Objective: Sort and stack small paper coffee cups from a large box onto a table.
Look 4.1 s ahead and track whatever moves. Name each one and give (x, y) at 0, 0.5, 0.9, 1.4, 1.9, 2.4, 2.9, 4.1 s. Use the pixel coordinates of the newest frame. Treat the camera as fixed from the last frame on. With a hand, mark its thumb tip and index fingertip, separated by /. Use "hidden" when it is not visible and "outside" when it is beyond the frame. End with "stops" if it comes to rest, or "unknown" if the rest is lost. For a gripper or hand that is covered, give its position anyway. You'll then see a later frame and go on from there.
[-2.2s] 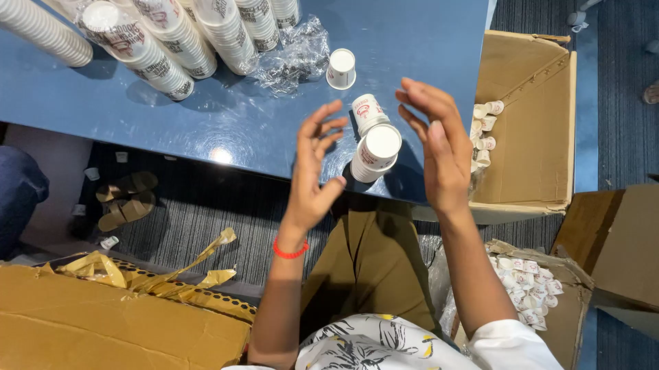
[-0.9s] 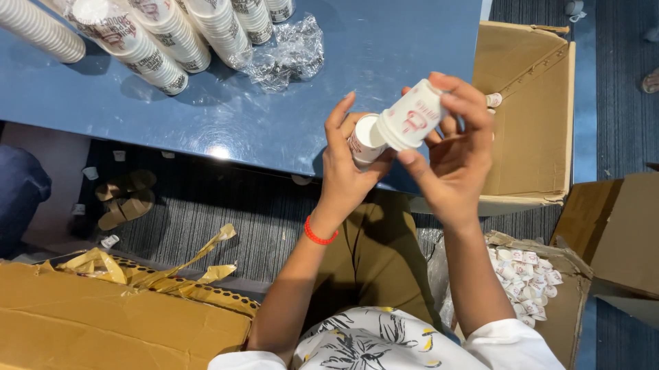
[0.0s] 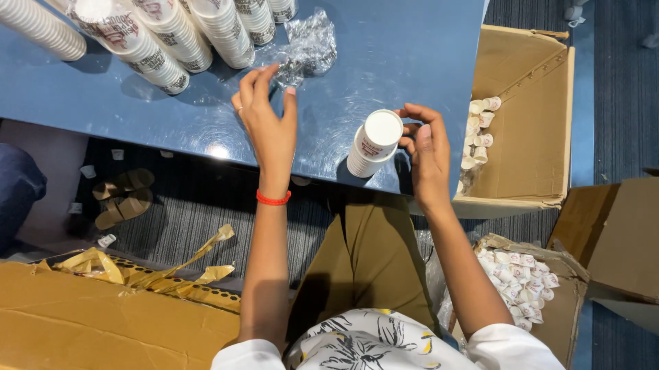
tall stack of paper cups: (374, 144) (374, 144) (374, 144) (374, 144) (374, 144) (374, 144) (374, 144) (389, 147)
clear plastic sleeve: (303, 49) (345, 231) (365, 240) (373, 244) (397, 239) (396, 231) (455, 211) (392, 130)
left hand: (291, 91)/(278, 68) (315, 184)/(294, 142) (357, 196)/(352, 184) (382, 220)/(379, 192) (365, 212)/(361, 175) (366, 208)/(357, 182) (354, 198)/(336, 197) (378, 180)/(361, 148)
right hand: (424, 125)/(407, 108) (392, 195)/(386, 174) (401, 203)/(388, 178) (384, 225)/(380, 184) (396, 215)/(400, 192) (392, 206)/(391, 183) (428, 191)/(440, 176) (387, 187)/(391, 160)

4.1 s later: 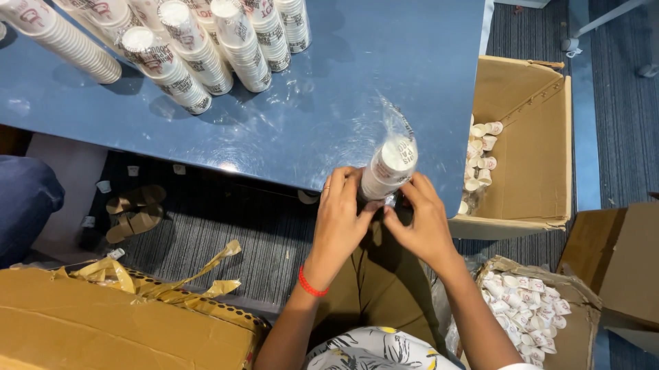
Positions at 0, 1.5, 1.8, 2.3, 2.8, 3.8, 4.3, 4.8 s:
tall stack of paper cups: (387, 171) (388, 190) (363, 198) (358, 153) (259, 77) (229, 95) hidden hidden
clear plastic sleeve: (390, 154) (388, 191) (365, 201) (357, 151) (258, 75) (229, 95) hidden hidden
left hand: (379, 201)/(362, 171) (405, 207)/(396, 195) (350, 173)/(341, 172) (334, 171)/(312, 136) (274, 114)/(251, 103) outside/(271, 351) outside outside
right hand: (388, 208)/(392, 182) (399, 220)/(419, 188) (365, 234)/(391, 211) (357, 168)/(378, 132) (267, 98)/(256, 46) (276, 213)/(271, 184) outside outside/(22, 275)

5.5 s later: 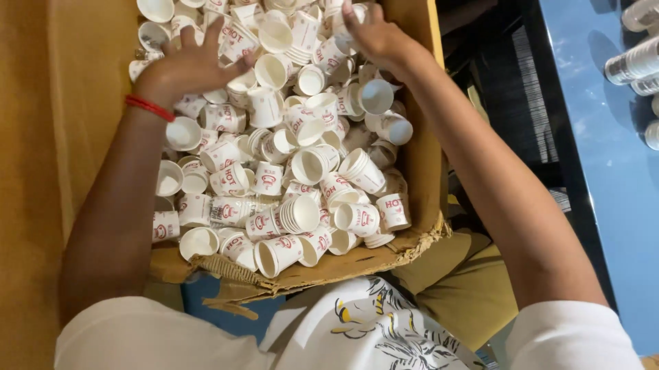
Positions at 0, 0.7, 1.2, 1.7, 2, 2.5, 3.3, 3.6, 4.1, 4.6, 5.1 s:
short stack of paper cups: hidden hidden hidden hidden hidden hidden (333, 75) (337, 71) (338, 65) outside outside
stack of nested paper cups: hidden hidden hidden hidden hidden hidden hidden hidden (389, 53) (395, 14) (430, 50)
white printed paper cup: hidden hidden hidden hidden hidden hidden hidden hidden (344, 108) (340, 109) (354, 152)
left hand: (250, 65)/(215, 14) (313, 94)/(288, 36) (327, 113)/(316, 59) (330, 135)/(322, 64) (345, 99)/(334, 62) (337, 112)/(319, 74) (346, 94)/(336, 80) (346, 85)/(344, 90) (344, 70)/(349, 81) (326, 16)/(321, 53) (341, 52)/(319, 78)
right hand: (345, 9)/(369, 2) (336, 58)/(365, 42) (342, 65)/(377, 43) (337, 69)/(366, 51) (333, 64)/(351, 65) (334, 63)/(342, 84) (346, 70)/(356, 81) (348, 73)/(368, 63) (330, 92)/(369, 44) (322, 81)/(376, 14) (327, 136)/(411, 58)

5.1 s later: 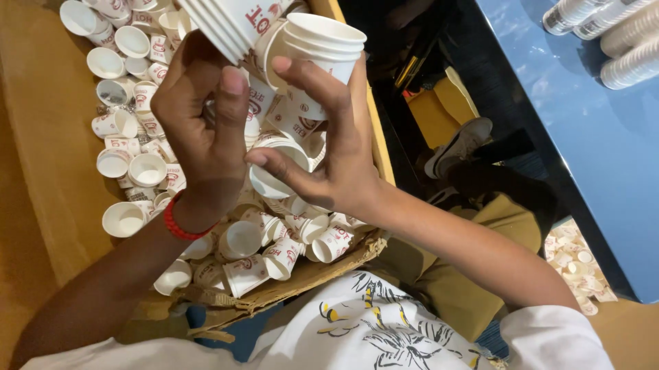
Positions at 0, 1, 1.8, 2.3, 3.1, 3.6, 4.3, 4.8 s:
short stack of paper cups: (237, 23) (284, 31) outside outside (630, 135) (561, 158) outside hidden
stack of nested paper cups: (319, 57) (348, 99) outside outside outside outside (656, 250) (656, 242)
white printed paper cup: (278, 168) (300, 192) outside outside outside stops
short stack of paper cups: (252, 105) (285, 126) (590, 160) outside outside stops
left hand: (234, 77)/(237, 102) (275, 88)/(283, 88) outside outside (608, 125)/(627, 118) (575, 171)/(544, 135) (651, 265)/outside (615, 224)/outside
right hand: (250, 157)/(298, 69) (277, 178)/(329, 111) outside outside outside outside (598, 252)/outside outside

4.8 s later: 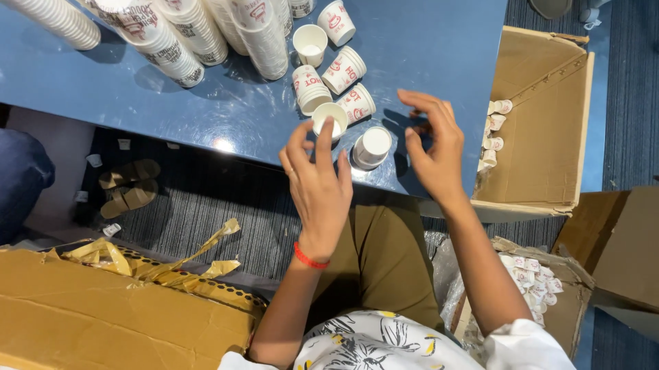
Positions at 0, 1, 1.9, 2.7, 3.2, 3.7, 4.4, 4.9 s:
white printed paper cup: (328, 120) (365, 137) hidden hidden hidden hidden hidden hidden
short stack of paper cups: (356, 104) (388, 95) hidden hidden hidden hidden hidden hidden
short stack of paper cups: (311, 89) (311, 89) (310, 91) (367, 128) hidden hidden hidden hidden
short stack of paper cups: (344, 70) (344, 70) (338, 80) (417, 90) (381, 131) hidden hidden hidden
white printed paper cup: (310, 44) (310, 44) (310, 44) (310, 44) (310, 44) (313, 61) (358, 66) (331, 92)
white printed paper cup: (336, 22) (336, 22) (336, 22) (336, 22) (336, 22) (343, 45) (410, 102) (381, 127)
left hand: (348, 153)/(334, 120) (379, 154)/(358, 109) (332, 98)/(310, 75) (382, 152)/(350, 109) (349, 155)/(312, 99) (332, 76)/(317, 63) (378, 77)/(367, 28) (329, 86)/(318, 81)
right hand: (412, 132)/(401, 100) (379, 114)/(403, 75) (361, 100)/(341, 74) (409, 114)/(441, 74) (426, 84)/(417, 54) (340, 58)/(334, 34) (406, 110)/(426, 87) (368, 147)/(394, 113)

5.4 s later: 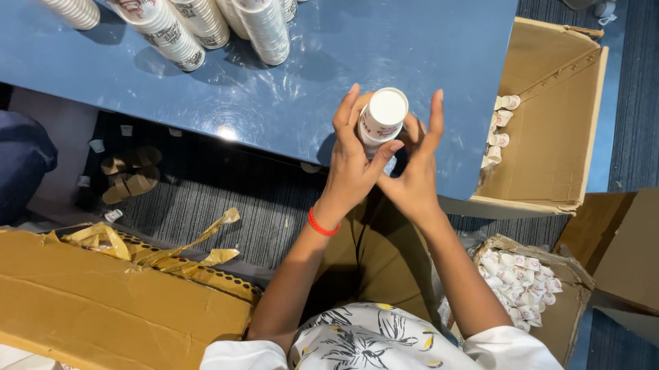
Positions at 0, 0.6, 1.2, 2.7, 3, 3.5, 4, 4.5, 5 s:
stack of nested paper cups: (380, 123) (325, 118) (325, 118) (325, 118) (325, 118) (325, 118) (325, 118) (325, 118) hidden
handful of paper cups: hidden hidden outside outside outside outside outside outside (129, 177)
left hand: (400, 145)/(353, 94) outside/(189, 361) outside outside outside outside outside outside unknown
right hand: (365, 155)/(442, 98) (269, 275)/(266, 250) outside/(78, 341) outside/(94, 344) outside/(95, 356) outside outside outside (199, 213)/(158, 135)

